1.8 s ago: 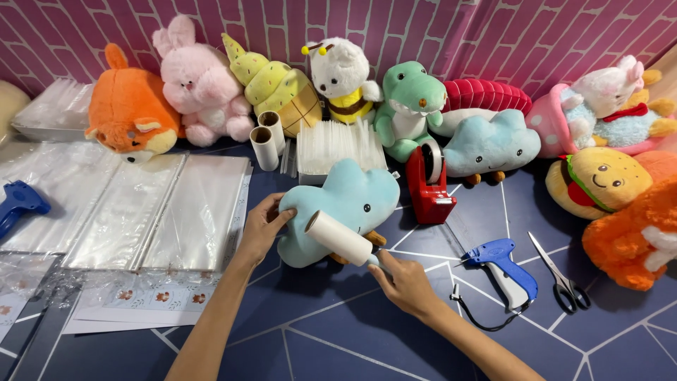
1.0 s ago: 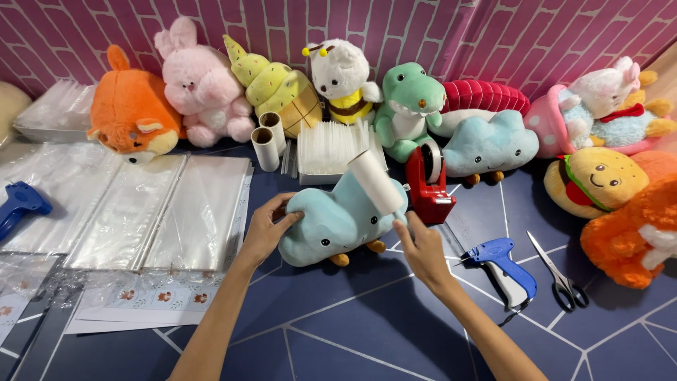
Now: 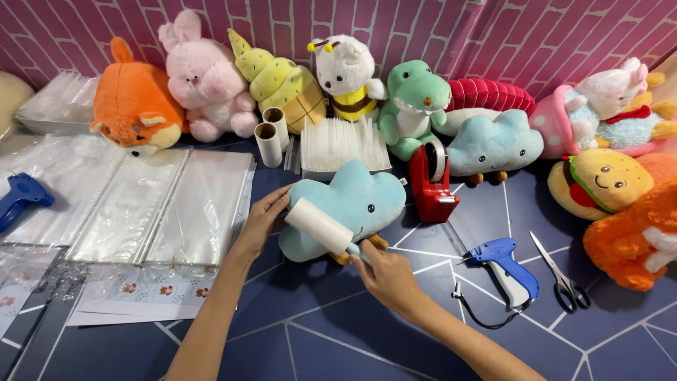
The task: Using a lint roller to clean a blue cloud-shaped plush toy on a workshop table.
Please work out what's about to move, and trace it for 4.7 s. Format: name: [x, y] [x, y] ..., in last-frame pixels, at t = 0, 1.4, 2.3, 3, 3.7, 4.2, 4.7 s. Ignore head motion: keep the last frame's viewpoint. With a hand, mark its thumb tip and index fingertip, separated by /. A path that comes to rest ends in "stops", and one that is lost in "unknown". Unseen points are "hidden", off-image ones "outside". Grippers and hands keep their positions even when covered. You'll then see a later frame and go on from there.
blue cloud plush toy: [343, 213] [337, 212] [340, 216] [347, 222] [348, 223] [357, 223] [334, 215]
white lint roller with blue handle: [322, 228] [400, 195] [356, 213] [372, 204] [387, 191] [309, 271] [396, 201]
left hand: [288, 195]/[296, 184] [286, 196]/[290, 188] [290, 199]/[295, 192] [300, 206]/[307, 195] [301, 204]/[307, 196] [301, 208]/[308, 199] [286, 201]/[291, 192]
right hand: [353, 258]/[364, 258] [410, 234]/[406, 249] [375, 251]/[380, 247] [390, 243]/[391, 255] [404, 229]/[410, 241] [345, 302]/[359, 297] [409, 241]/[408, 250]

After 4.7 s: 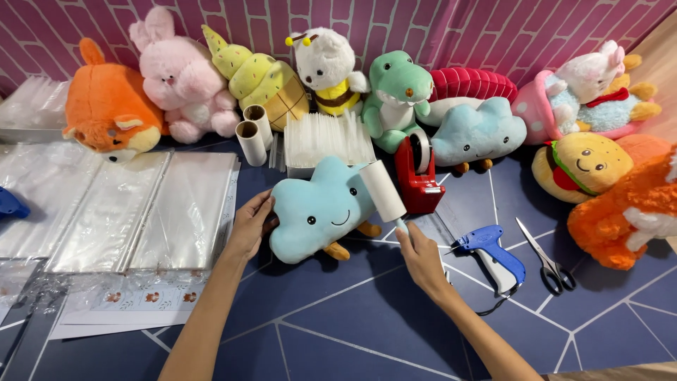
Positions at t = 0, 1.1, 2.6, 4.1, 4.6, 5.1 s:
white lint roller with blue handle: [384, 193] [320, 246] [360, 196] [365, 189] [307, 232] [407, 181]
left hand: [273, 197]/[278, 189] [270, 200]/[276, 194] [274, 200]/[281, 196] [275, 196]/[282, 193] [273, 201]/[281, 196] [291, 204]/[289, 199]
right hand: [398, 232]/[398, 241] [352, 271]/[366, 271] [382, 235]/[386, 243] [386, 228]/[391, 223] [343, 260]/[360, 264] [426, 216]/[421, 233]

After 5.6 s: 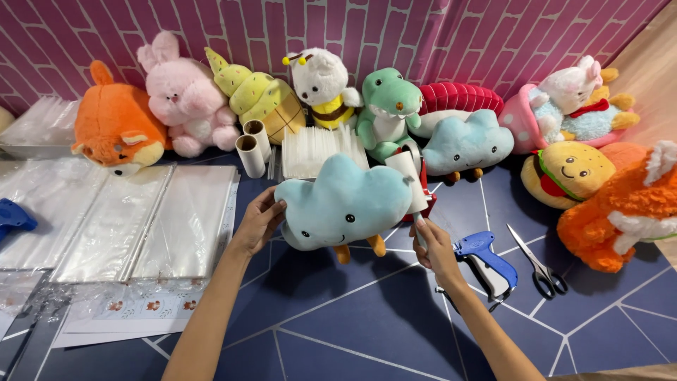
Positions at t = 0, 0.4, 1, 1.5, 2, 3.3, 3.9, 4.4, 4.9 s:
blue cloud plush toy: [343, 204] [354, 199] [321, 237] [316, 224] [320, 222] [320, 226] [322, 223] stops
white lint roller with blue handle: [409, 184] [408, 187] [364, 220] [385, 207] [346, 216] [370, 199] [388, 186] [347, 218] [311, 249]
left hand: [288, 202]/[289, 188] [305, 183]/[306, 167] [298, 189]/[302, 184] [266, 176]/[304, 186] [291, 196]/[292, 202] [286, 202]/[293, 200] [283, 200]/[289, 198] stops
right hand: [419, 220]/[410, 235] [417, 226]/[406, 240] [382, 253]/[381, 266] [402, 243]/[398, 258] [370, 248]/[377, 259] [388, 234]/[390, 249] [403, 220]/[400, 237] [372, 250]/[374, 258] [343, 275]/[356, 287]

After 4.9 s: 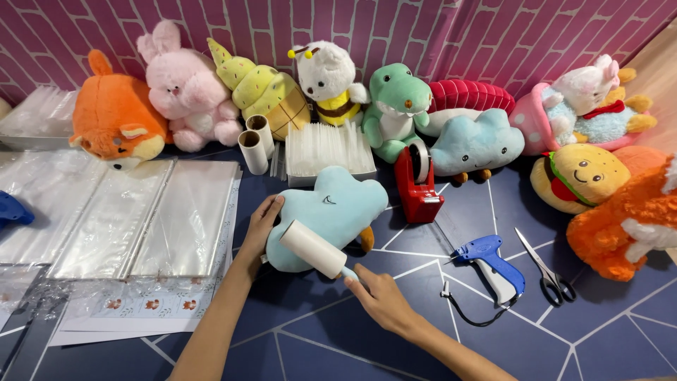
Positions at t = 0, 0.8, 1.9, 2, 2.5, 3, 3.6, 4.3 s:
white lint roller with blue handle: [315, 251] [335, 234] [376, 202] [354, 217] [384, 195] [396, 186] [362, 198] [343, 214]
left hand: [282, 197]/[290, 199] [284, 197]/[291, 196] [291, 199]/[297, 195] [290, 199]/[296, 195] [297, 204]/[301, 197] stops
right hand: [347, 278]/[361, 291] [362, 266]/[365, 276] [393, 237]/[393, 255] [376, 251]/[379, 268] [401, 231]/[399, 248] [413, 221]/[410, 239] [390, 233]/[389, 251] [371, 247]/[379, 264]

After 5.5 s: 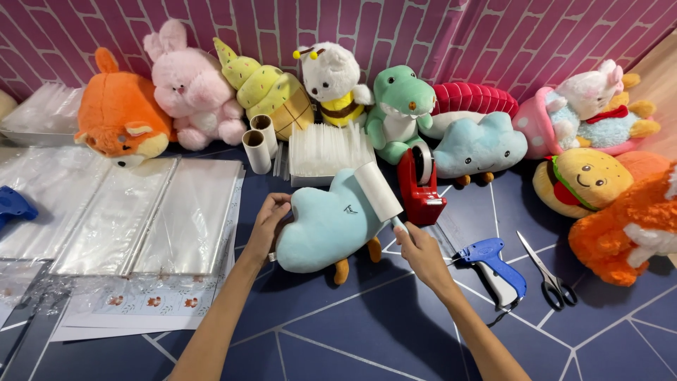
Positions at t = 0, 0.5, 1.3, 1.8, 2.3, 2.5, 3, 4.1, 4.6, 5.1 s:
blue cloud plush toy: [331, 222] [334, 225] [338, 226] [346, 215] [349, 210] stops
white lint roller with blue handle: [379, 194] [347, 221] [366, 200] [374, 194] [351, 211] [377, 194] [337, 223] [356, 204] [373, 194] [344, 213]
left hand: [288, 205]/[292, 203] [296, 211]/[297, 203] [299, 263]/[297, 202] [308, 232]/[304, 202] [309, 228]/[306, 202] [311, 230]/[307, 202] [308, 228]/[305, 202] [309, 227]/[307, 200] [299, 225]/[303, 200] [293, 221]/[304, 203]
right hand: [398, 226]/[401, 247] [372, 256]/[385, 274] [386, 235]/[388, 253] [394, 230]/[394, 247] [375, 248]/[378, 264] [395, 228]/[395, 247] [363, 255]/[366, 268] [376, 241]/[373, 250] [391, 229]/[390, 248] [369, 249]/[372, 263]

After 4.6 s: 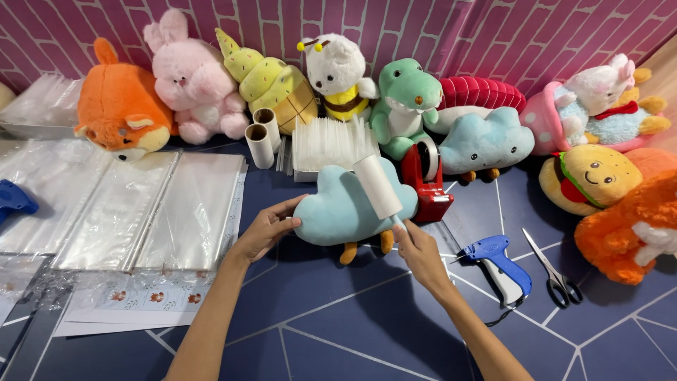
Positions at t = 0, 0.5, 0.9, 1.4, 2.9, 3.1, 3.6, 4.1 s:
blue cloud plush toy: [354, 205] [355, 205] [356, 203] [355, 204] [345, 200] [348, 181] [334, 178] [341, 181]
white lint roller with blue handle: [379, 189] [349, 209] [326, 228] [368, 196] [382, 202] [331, 224] [402, 177] [410, 175]
left hand: [304, 220]/[307, 195] [298, 217]/[308, 198] [297, 217]/[305, 199] [299, 216]/[305, 197] [300, 215]/[296, 197] [296, 209]/[293, 193] [286, 208]/[285, 191] [295, 210]/[292, 194]
right hand: [396, 226]/[395, 245] [374, 245]/[377, 260] [354, 262]/[363, 274] [387, 234]/[387, 251] [396, 243]/[394, 253] [360, 257]/[366, 261] [410, 220]/[401, 233] [416, 219]/[408, 231]

